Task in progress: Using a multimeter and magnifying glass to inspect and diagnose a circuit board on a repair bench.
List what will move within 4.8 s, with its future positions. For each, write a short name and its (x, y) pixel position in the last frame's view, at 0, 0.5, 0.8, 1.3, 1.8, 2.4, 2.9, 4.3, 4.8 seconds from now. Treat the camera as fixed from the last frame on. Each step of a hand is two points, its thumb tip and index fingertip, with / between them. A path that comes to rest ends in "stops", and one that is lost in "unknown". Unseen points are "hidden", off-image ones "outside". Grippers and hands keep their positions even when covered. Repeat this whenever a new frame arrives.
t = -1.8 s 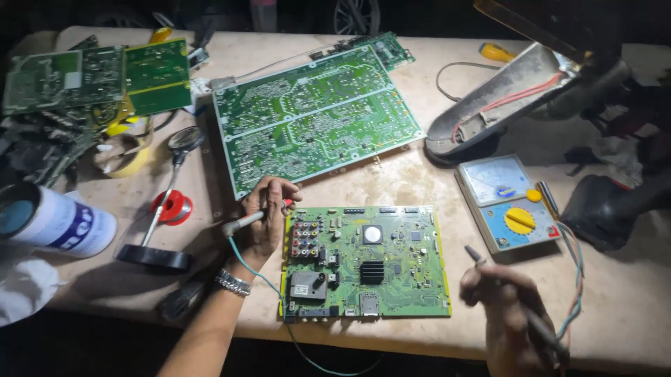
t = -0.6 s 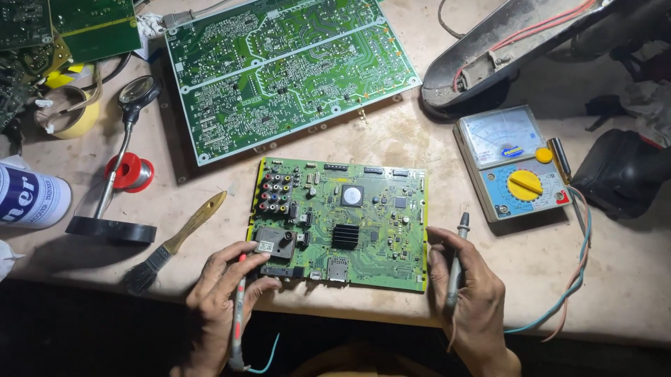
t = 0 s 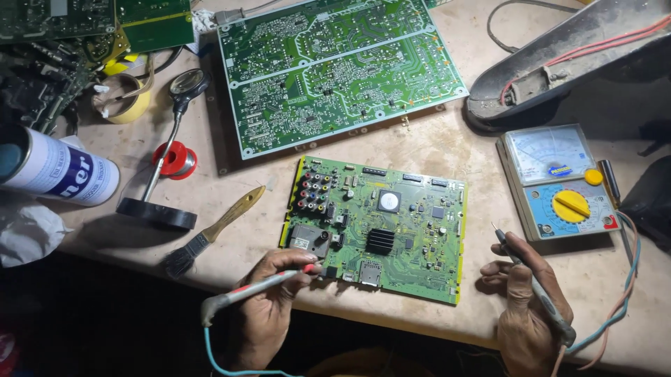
grey test probe with red tip and teal lead: (259, 287) (218, 262) (229, 271) (321, 186) (343, 154) (350, 155) stops
grey test probe with black tip and orange lead: (535, 286) (519, 280) (515, 280) (515, 286) (507, 284) (503, 283) (506, 284) (589, 231) (546, 288)
analog multimeter with yellow dial: (559, 184) (559, 184) (559, 184) (559, 184) (559, 184) (559, 184) (559, 184) (556, 182) (547, 194)
left hand: (307, 274)/(308, 261) (250, 249)/(257, 246) (262, 255)/(269, 250) (362, 188)/(364, 179) (375, 167)/(372, 166) (381, 169)/(376, 167) stops
right hand: (518, 265)/(512, 236) (503, 261)/(505, 236) (499, 261)/(499, 237) (498, 266)/(495, 241) (488, 266)/(490, 240) (486, 265)/(486, 239) (488, 265)/(491, 239) (519, 226)/(604, 185) (535, 254)/(557, 230)

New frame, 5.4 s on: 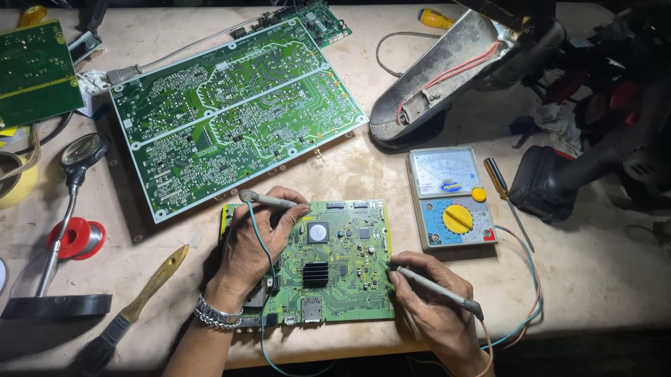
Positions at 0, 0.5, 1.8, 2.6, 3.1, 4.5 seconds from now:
grey test probe with black tip and orange lead: (435, 287) (429, 290) (429, 291) (422, 299) stops
right hand: (392, 276)/(393, 260) (386, 281)/(387, 272) (387, 278)/(387, 273) (379, 288)/(378, 276) (370, 291)/(369, 282) (375, 287)/(374, 277)

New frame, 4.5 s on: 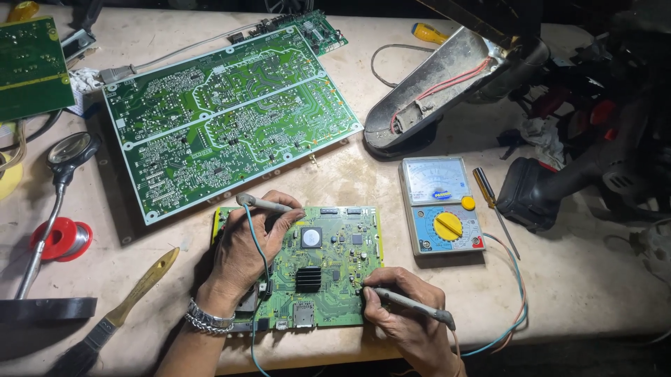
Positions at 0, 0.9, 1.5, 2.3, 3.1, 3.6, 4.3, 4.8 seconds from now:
grey test probe with black tip and orange lead: (408, 303) (408, 303) (405, 302) (424, 302) (419, 312) stops
right hand: (366, 291)/(366, 281) (366, 292)/(367, 287) (364, 292)/(362, 283) (380, 286)/(380, 277) (376, 302)/(377, 295) stops

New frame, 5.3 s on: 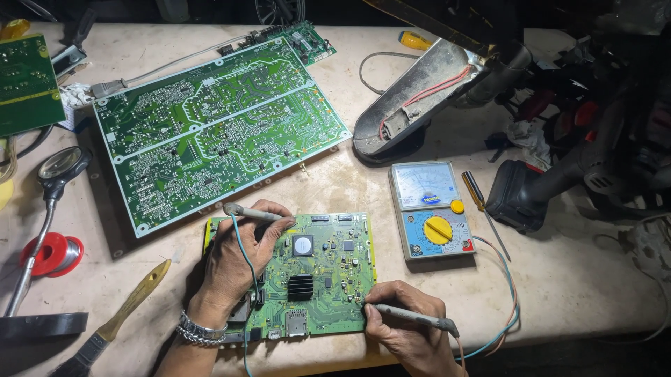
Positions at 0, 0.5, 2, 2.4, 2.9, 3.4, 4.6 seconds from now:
grey test probe with black tip and orange lead: (411, 316) (409, 314) (415, 265) (399, 257) (395, 260) (394, 258) (401, 258)
right hand: (366, 308)/(369, 303) (367, 307)/(368, 302) (379, 253)/(382, 238) (366, 241)/(368, 230) stops

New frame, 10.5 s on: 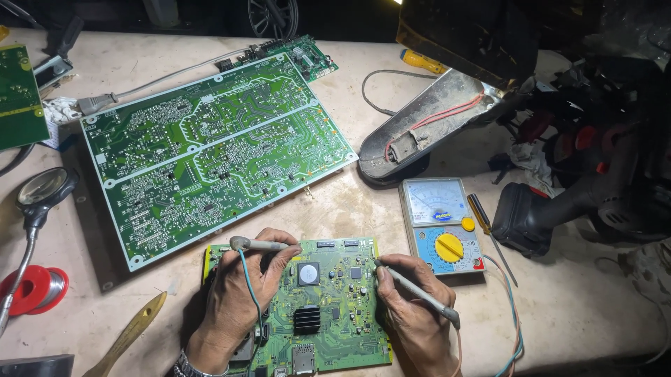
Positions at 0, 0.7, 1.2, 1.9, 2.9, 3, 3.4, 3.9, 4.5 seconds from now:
right hand: (380, 274)/(382, 261) (368, 275)/(368, 268) (368, 274)/(368, 269) (369, 275)/(370, 271) (378, 273)/(377, 262) (383, 269)/(381, 260) (383, 278)/(383, 260) (374, 288)/(369, 283) (367, 290)/(367, 292)

